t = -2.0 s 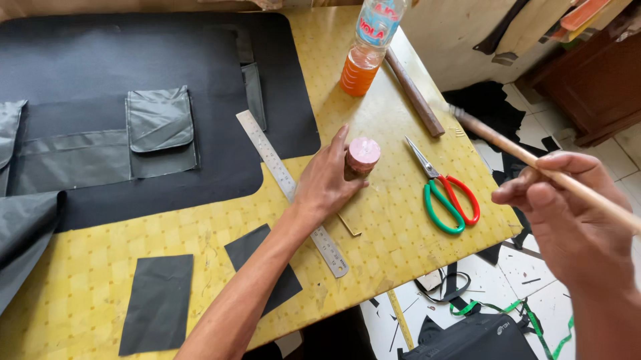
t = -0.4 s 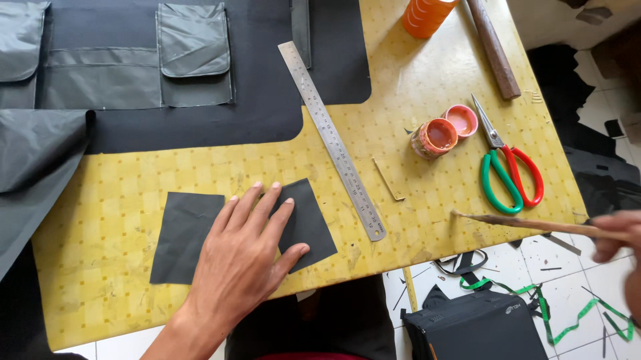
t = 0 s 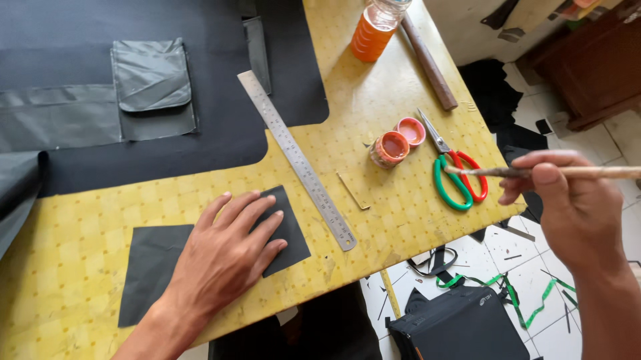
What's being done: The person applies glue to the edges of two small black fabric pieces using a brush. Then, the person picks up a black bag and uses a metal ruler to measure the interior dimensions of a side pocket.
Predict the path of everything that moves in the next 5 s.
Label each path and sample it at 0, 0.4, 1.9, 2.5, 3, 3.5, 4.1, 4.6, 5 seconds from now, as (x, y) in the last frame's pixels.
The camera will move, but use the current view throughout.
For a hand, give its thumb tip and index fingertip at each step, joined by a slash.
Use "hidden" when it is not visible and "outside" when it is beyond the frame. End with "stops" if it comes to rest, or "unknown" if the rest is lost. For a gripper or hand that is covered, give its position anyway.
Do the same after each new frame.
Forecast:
long wooden glue brush: (566, 172) (525, 99) (334, 103) (309, 92) (354, 96) (364, 117) (376, 154) (396, 199) (417, 242)
left hand: (284, 246)/(278, 222) (276, 230)/(265, 227) (269, 235)/(254, 246) (259, 227)/(251, 242) (262, 228)/(253, 240) (268, 233)/(261, 225) (268, 235)/(261, 229) (272, 245)/(264, 227) (277, 247)/(265, 227)
right hand: (539, 166)/(520, 170) (439, 129)/(441, 141) (262, 187)/(266, 186) (248, 189)/(254, 187) (292, 179)/(298, 180) (292, 177)/(300, 177) (300, 209)/(307, 208) (314, 228)/(319, 226) (317, 253)/(323, 252)

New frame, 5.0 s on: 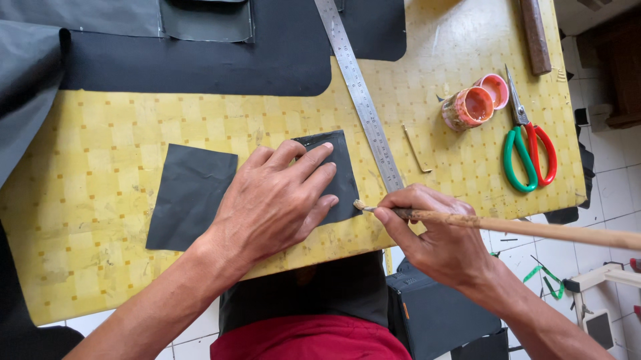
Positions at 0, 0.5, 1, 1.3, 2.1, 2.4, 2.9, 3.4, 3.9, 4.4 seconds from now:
long wooden glue brush: (511, 227) outside outside outside (581, 155) (531, 127) (509, 149) (522, 161) (520, 124) (522, 155)
left hand: (334, 202)/(325, 178) (340, 204)/(325, 173) (348, 224)/(338, 204) (355, 229)/(345, 196) (364, 236)/(346, 193) (358, 232)/(345, 187) (333, 204)/(345, 185) (327, 203)/(343, 187) (329, 199)/(342, 187) (325, 194)/(332, 190)
right hand: (381, 217)/(386, 217) (565, 132)/(571, 137) (510, 98)/(510, 114) (532, 100)/(536, 113) (491, 170)/(489, 178) (404, 161)/(409, 170) (386, 189)/(392, 196) (413, 178)/(417, 181) (390, 167)/(395, 168) (393, 176)/(397, 179)

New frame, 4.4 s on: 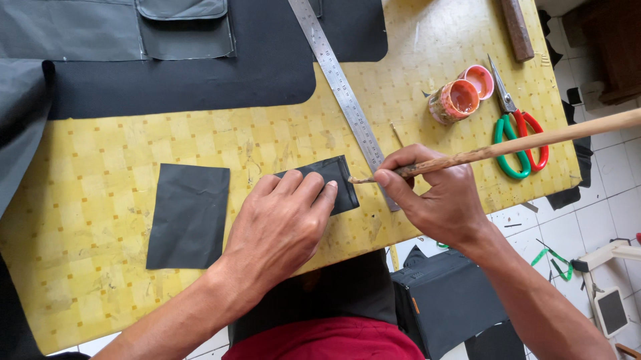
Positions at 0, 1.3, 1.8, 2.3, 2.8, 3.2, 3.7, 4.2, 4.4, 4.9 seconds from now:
long wooden glue brush: (506, 148) (514, 154) (495, 168) (498, 186) (493, 290) (501, 265) (499, 313) (503, 279) (502, 284) (607, 171)
small black fabric piece: (317, 191) (324, 211) (321, 207) (323, 208) stops
left hand: (316, 202)/(323, 197) (339, 209)/(325, 197) (337, 205)/(324, 192) (333, 206)/(329, 188) (333, 205)/(325, 189) (333, 208)/(327, 191) (334, 208)/(329, 187) (333, 209)/(331, 184) (333, 209)/(330, 186) (341, 206)/(331, 209)
right hand: (382, 178)/(386, 180) (377, 172)/(382, 178) (364, 188)/(371, 192) (364, 194)/(371, 198) (374, 245)/(380, 247) (392, 237)/(400, 243) (379, 265)/(387, 264) (388, 241)/(391, 245) (377, 247)/(384, 250) (549, 149)/(553, 154)

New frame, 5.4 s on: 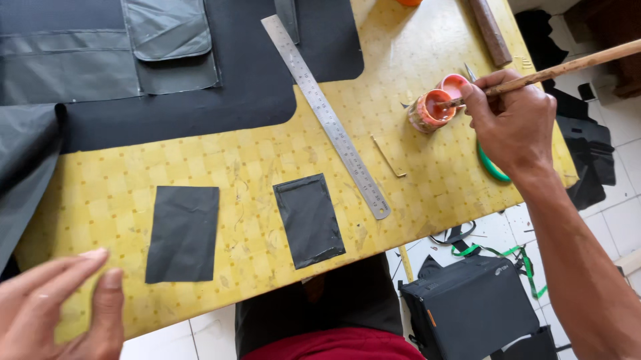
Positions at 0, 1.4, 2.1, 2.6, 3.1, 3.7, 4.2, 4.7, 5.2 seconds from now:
long wooden glue brush: (546, 74) (567, 105) (541, 181) (358, 130) (302, 110) (327, 141) (363, 151) (309, 128) (306, 130)
small black fabric piece: (183, 233) (210, 230) (209, 234) (208, 239) (202, 240) (205, 235) (206, 249) (204, 256) (205, 256)
left hand: (111, 266)/(98, 258) (198, 261)/(199, 234) (191, 252)/(202, 236) (214, 247)/(215, 232) (204, 247)/(200, 249) (210, 243)/(204, 243) (199, 263)/(182, 239) (180, 276)/(196, 265) (181, 274)/(196, 258)
right hand: (468, 90)/(477, 103) (486, 110)/(492, 117) (523, 189)/(516, 199) (281, 189)/(287, 192) (233, 187)/(243, 195) (255, 225)/(265, 230) (295, 191)/(303, 199) (207, 205)/(217, 208) (213, 216)/(227, 220)

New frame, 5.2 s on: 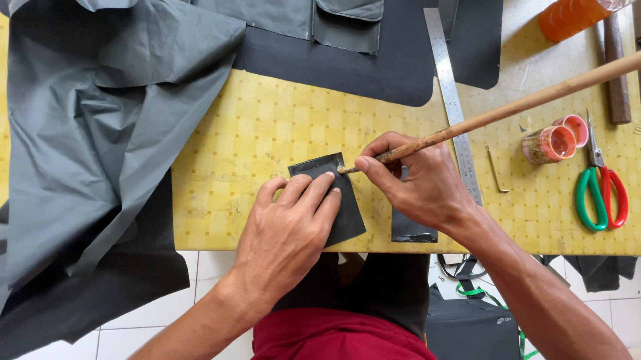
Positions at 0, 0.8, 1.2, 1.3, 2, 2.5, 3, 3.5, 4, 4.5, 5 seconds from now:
long wooden glue brush: (496, 115) (515, 230) (525, 266) (527, 251) (516, 249) (506, 210) outside outside outside (603, 186) (512, 146)
left hand: (319, 207)/(332, 197) (338, 212)/(336, 199) (337, 213)/(336, 200) (335, 211)/(332, 197) (334, 215)/(334, 187) (335, 215)/(335, 187) (334, 210)/(330, 192) (324, 224)/(326, 205) (332, 233)/(346, 216) (320, 230)/(349, 212) (336, 226)/(348, 207)
right hand: (360, 166)/(367, 174) (381, 226)/(384, 228) (388, 247)/(393, 248) (407, 246)/(411, 244) (381, 225)/(386, 226) (364, 200)/(370, 200) (622, 179)/(625, 185) (611, 136)/(609, 148) (608, 140)/(614, 151) (612, 180)/(602, 190) (400, 177)/(403, 185)

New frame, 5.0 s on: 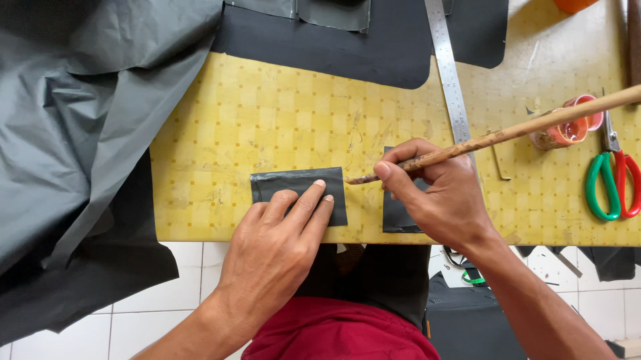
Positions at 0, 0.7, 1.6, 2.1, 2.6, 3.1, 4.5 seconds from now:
long wooden glue brush: (501, 136) (476, 141) (488, 210) (535, 201) (520, 179) (475, 170) (479, 218)
small black fabric piece: (298, 198) (294, 199) (293, 201) (290, 210) (301, 214) (300, 212) (297, 199)
left hand: (312, 222)/(325, 203) (306, 221)/(321, 201) (308, 224)/(318, 209) (307, 213)/(309, 226) (329, 211)/(315, 202) (317, 214)/(308, 196) (309, 206)/(303, 178)
right hand: (380, 171)/(385, 179) (358, 182)/(365, 191) (361, 232)/(367, 231) (449, 203)/(453, 203) (395, 185)/(396, 189) (343, 177)/(349, 179) (337, 202)/(342, 202)

